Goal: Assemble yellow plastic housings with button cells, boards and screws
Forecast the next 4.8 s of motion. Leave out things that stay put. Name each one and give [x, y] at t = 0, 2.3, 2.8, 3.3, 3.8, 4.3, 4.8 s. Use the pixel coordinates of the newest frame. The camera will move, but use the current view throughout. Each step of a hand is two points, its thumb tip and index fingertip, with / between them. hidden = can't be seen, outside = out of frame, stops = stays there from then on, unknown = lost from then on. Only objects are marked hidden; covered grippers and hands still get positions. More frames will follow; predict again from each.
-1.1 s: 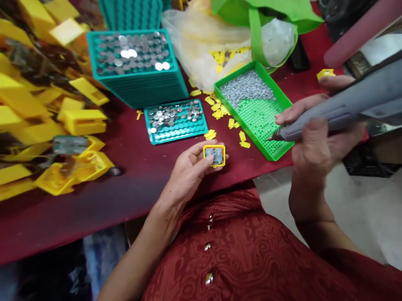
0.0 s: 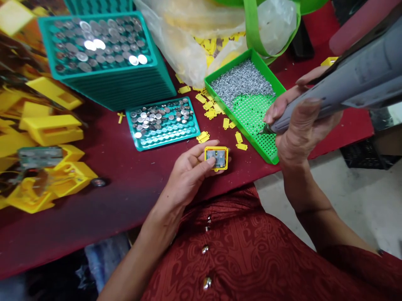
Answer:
yellow plastic housing with fitted circuit board: [217, 158] [227, 168] [203, 164] [152, 166] [147, 164] [144, 164] [134, 157]
grey electric screwdriver: [336, 90] hidden [320, 96] [315, 114] [305, 146] stops
left hand: [227, 159]/[220, 144] [234, 169]/[231, 162] [201, 161]/[205, 143] [136, 157]/[159, 159] [147, 163]/[156, 153] [141, 162]/[157, 153] [133, 156]/[152, 149]

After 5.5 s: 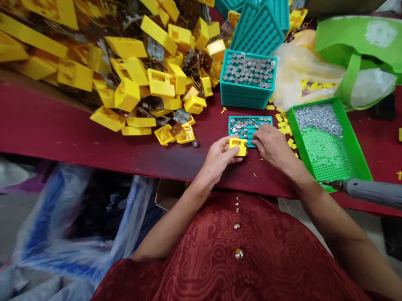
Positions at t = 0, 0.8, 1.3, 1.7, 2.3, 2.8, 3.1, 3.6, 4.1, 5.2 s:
silver button cell: hidden hidden hidden hidden [260, 136] [255, 141] [248, 142] hidden hidden hidden
silver button cell: hidden hidden hidden hidden hidden hidden hidden hidden [274, 132] [253, 140]
right hand: [253, 139]/[252, 142] [249, 140]/[247, 142] [247, 142]/[244, 146] [253, 139]/[255, 138] [258, 136]/[256, 135] [254, 138]/[253, 140] [247, 141]/[246, 145] [243, 145]/[250, 147] [270, 131]/[274, 136] [250, 139]/[252, 137]

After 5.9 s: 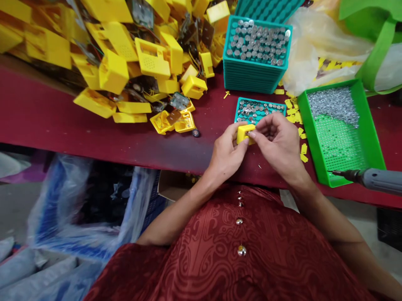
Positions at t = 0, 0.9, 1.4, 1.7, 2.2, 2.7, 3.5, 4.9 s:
yellow plastic housing with fitted circuit board: [246, 134] [249, 136] [251, 138] [256, 146] [263, 142] [261, 138] [247, 142] [255, 146]
small yellow battery cover: hidden hidden hidden hidden hidden [282, 153] [270, 156] [259, 144]
left hand: [248, 140]/[248, 125] [254, 140]/[251, 126] [259, 142]/[253, 129] [263, 147]/[258, 138] [268, 143]/[264, 138] [268, 139]/[262, 131] [253, 143]/[247, 132] [255, 151]/[257, 135]
right hand: [250, 133]/[255, 131] [256, 132]/[266, 129] [249, 147]/[252, 144] [267, 142]/[266, 146] [294, 149]/[294, 132] [296, 154]/[289, 135] [275, 158]/[272, 159] [260, 144]/[263, 145]

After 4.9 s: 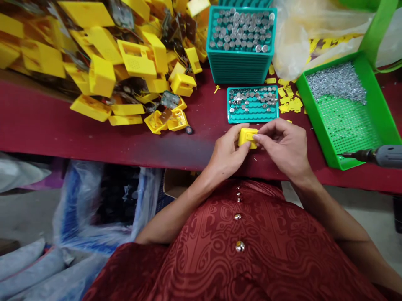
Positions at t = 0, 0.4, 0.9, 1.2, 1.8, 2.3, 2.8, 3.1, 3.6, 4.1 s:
yellow plastic housing with fitted circuit board: [248, 138] [250, 139] [252, 146] [256, 140] [326, 158] [291, 145] [281, 140] [283, 141] [310, 131] hidden
grey electric screwdriver: [382, 156] [382, 156] [382, 156] [382, 156] outside outside outside outside outside outside
small yellow battery cover: [250, 135] [250, 137] [251, 143] [256, 138] [277, 140] [294, 142] [285, 137] [286, 138] hidden hidden
left hand: [249, 143]/[251, 127] [252, 134]/[253, 131] [257, 149]/[255, 137] [265, 145]/[257, 132] [313, 162]/[329, 162] [302, 149]/[293, 138] [296, 142]/[280, 130] [294, 142]/[285, 128] [326, 137]/[328, 133] [341, 132]/[342, 134]
right hand: [252, 136]/[256, 137] [253, 133]/[262, 136] [249, 143]/[253, 140] [273, 159]/[281, 145] outside outside outside outside unknown

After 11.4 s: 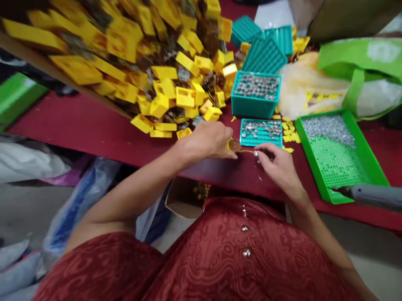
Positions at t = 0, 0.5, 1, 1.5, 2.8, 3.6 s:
yellow plastic housing with wired board and speaker: [232, 145] [231, 151] [247, 156] [248, 159] [254, 161] [257, 170]
left hand: [233, 159]/[225, 148] [240, 160]/[233, 148] [256, 162]/[243, 153] [251, 156]/[242, 157] [261, 161]/[258, 154] [270, 173]/[263, 161]
right hand: [257, 154]/[251, 152] [261, 164]/[256, 162] [268, 165]/[263, 164] [268, 166]/[265, 170] [266, 165]/[259, 159] [277, 153]/[270, 154]

